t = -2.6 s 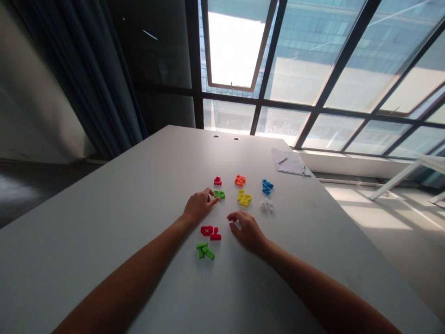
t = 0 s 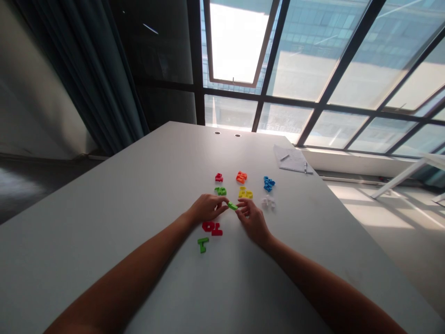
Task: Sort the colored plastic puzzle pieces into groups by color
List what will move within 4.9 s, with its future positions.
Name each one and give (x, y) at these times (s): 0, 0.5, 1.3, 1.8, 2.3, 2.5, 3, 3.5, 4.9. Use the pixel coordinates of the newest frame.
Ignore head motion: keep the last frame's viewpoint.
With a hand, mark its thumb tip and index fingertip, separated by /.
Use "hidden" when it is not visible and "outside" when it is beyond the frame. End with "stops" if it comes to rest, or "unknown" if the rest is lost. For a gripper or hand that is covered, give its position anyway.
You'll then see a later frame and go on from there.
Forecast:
green plastic puzzle piece: (232, 207) (233, 207) (212, 190) stops
red T-shaped puzzle piece: (217, 231) (217, 231) (217, 231) (217, 231) (223, 222) (237, 205) (233, 208) (233, 208) (212, 180)
left hand: (227, 207)/(228, 205) (229, 207)/(230, 202) (212, 193)/(207, 192) (211, 190)/(210, 194) (222, 209)/(223, 210) (224, 214)/(229, 206) (229, 211)/(232, 202) (228, 210)/(228, 207) (207, 188)/(210, 181)
right hand: (237, 210)/(238, 201) (238, 211)/(237, 202) (238, 214)/(235, 207) (224, 235)/(222, 229) (228, 226)/(226, 223) (240, 210)/(241, 205) (237, 211)/(238, 204) (239, 210)/(238, 202) (237, 214)/(233, 212)

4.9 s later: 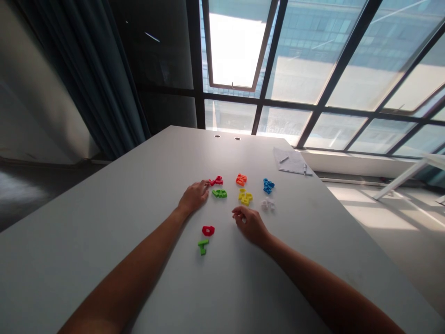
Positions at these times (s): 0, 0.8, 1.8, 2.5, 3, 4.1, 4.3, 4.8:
red ring-shaped puzzle piece: (208, 231) (218, 229) (232, 211) (232, 209) (232, 208) (228, 199) (207, 182) (209, 179)
left hand: (207, 191)/(210, 183) (212, 198)/(218, 197) (232, 216)/(231, 210) (232, 214)/(233, 207) (232, 214)/(233, 207) (228, 204)/(226, 197) (209, 185)/(205, 182) (208, 191)/(209, 184)
right hand: (237, 216)/(233, 214) (222, 237)/(216, 221) (237, 216)/(236, 199) (236, 213)/(238, 200) (237, 213)/(238, 201) (238, 214)/(238, 201) (237, 217)/(236, 203) (234, 220)/(229, 213)

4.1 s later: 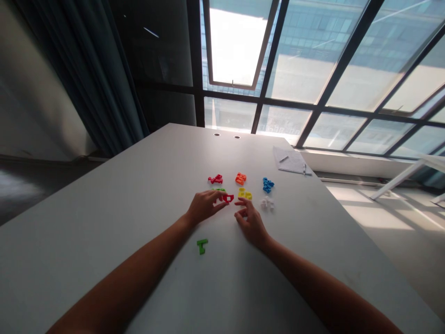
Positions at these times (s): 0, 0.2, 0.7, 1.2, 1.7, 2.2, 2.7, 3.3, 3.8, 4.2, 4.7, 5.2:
red ring-shaped puzzle piece: (227, 199) (206, 181) stops
green T-shaped puzzle piece: (202, 245) (202, 245) (202, 245) (202, 245) (216, 244) (236, 206) (233, 208) (234, 207) (235, 208) (233, 208) (231, 210) (230, 210)
left hand: (227, 203)/(225, 196) (208, 184)/(204, 181) (207, 191)/(208, 183) (206, 190)/(208, 185) (207, 191)/(209, 190) (232, 213)/(235, 206) (233, 210)/(232, 207) (233, 211)/(229, 209) (234, 212)/(231, 208) (231, 210)/(231, 208) (229, 213)/(229, 211) (229, 214)/(229, 212)
right hand: (237, 214)/(238, 200) (236, 216)/(235, 202) (234, 219)/(228, 212) (217, 259)/(205, 242) (222, 244)/(207, 244) (236, 209)/(238, 203) (233, 213)/(234, 205) (234, 212)/(234, 205) (236, 211)/(234, 203) (234, 213)/(233, 205) (232, 215)/(230, 206) (232, 215)/(229, 207)

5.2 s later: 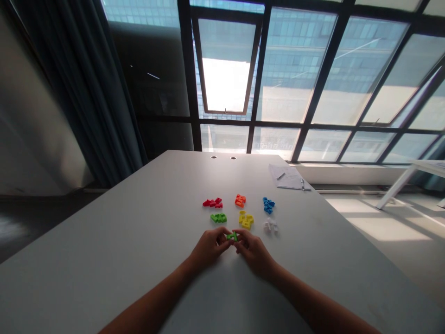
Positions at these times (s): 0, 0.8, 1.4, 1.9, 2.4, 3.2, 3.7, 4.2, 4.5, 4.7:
green T-shaped puzzle piece: (232, 238) (232, 237) (234, 237) (234, 238) (231, 231) (217, 221) stops
left hand: (232, 242)/(231, 239) (231, 241)/(231, 238) (232, 239)/(232, 235) (232, 241)/(234, 237) (228, 236)/(228, 232) (220, 233)/(221, 234) (232, 252)/(226, 260) (241, 269)/(236, 274) (229, 268)/(227, 268) (222, 289)/(228, 273)
right hand: (235, 244)/(231, 234) (236, 245)/(232, 234) (236, 246)/(235, 236) (233, 248)/(236, 239) (238, 244)/(236, 228) (235, 248)/(231, 246) (235, 247)/(235, 247) (237, 242)/(243, 254) (247, 259)/(242, 257) (251, 292)/(243, 260)

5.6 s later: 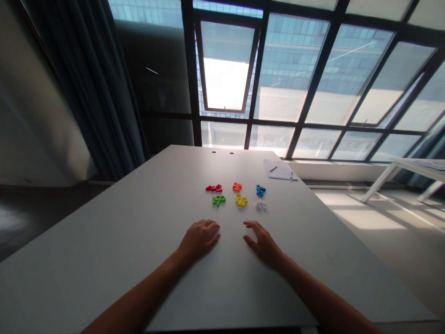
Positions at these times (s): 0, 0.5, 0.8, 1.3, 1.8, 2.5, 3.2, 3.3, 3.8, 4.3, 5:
left hand: (219, 234)/(219, 228) (197, 211)/(188, 220) (202, 194)/(196, 203) (230, 231)/(226, 236) (232, 233)/(233, 229) (234, 230)/(234, 226) (233, 227)/(238, 228) (232, 228)/(237, 230) stops
right hand: (246, 237)/(243, 225) (256, 223)/(258, 233) (235, 232)/(239, 236) (235, 228)/(239, 233) (237, 222)/(234, 227) (239, 224)/(237, 226) stops

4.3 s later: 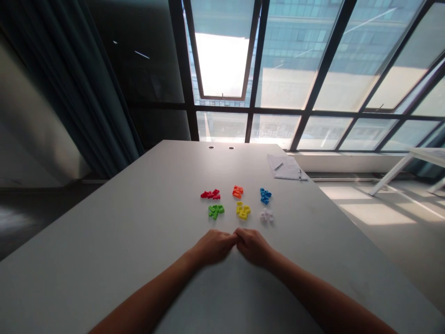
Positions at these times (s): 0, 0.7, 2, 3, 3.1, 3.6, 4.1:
bunch of red puzzle pieces: (216, 194) (216, 194) (214, 196) (230, 199) (228, 203) (210, 213) (166, 211)
bunch of green puzzle pieces: (217, 210) (217, 210) (216, 209) hidden hidden (204, 229) hidden
bunch of orange puzzle pieces: (238, 192) (238, 192) (238, 192) (234, 206) (232, 210) hidden hidden
bunch of yellow puzzle pieces: (243, 211) (243, 211) (243, 211) (234, 220) (232, 224) (220, 235) (194, 242)
bunch of white puzzle pieces: (267, 217) (267, 217) hidden (243, 219) (241, 222) (220, 225) (192, 229)
left hand: (232, 243)/(233, 247) (230, 247)/(234, 248) (219, 220)/(209, 190) (236, 204)/(234, 194) (233, 207)/(232, 196) (219, 213)/(214, 196) (211, 196)/(211, 187)
right hand: (240, 242)/(238, 244) (241, 244)/(240, 248) (254, 202)/(264, 186) (235, 200)/(233, 195) (233, 202)/(231, 198) (214, 206)/(215, 201) (198, 205)/(193, 193)

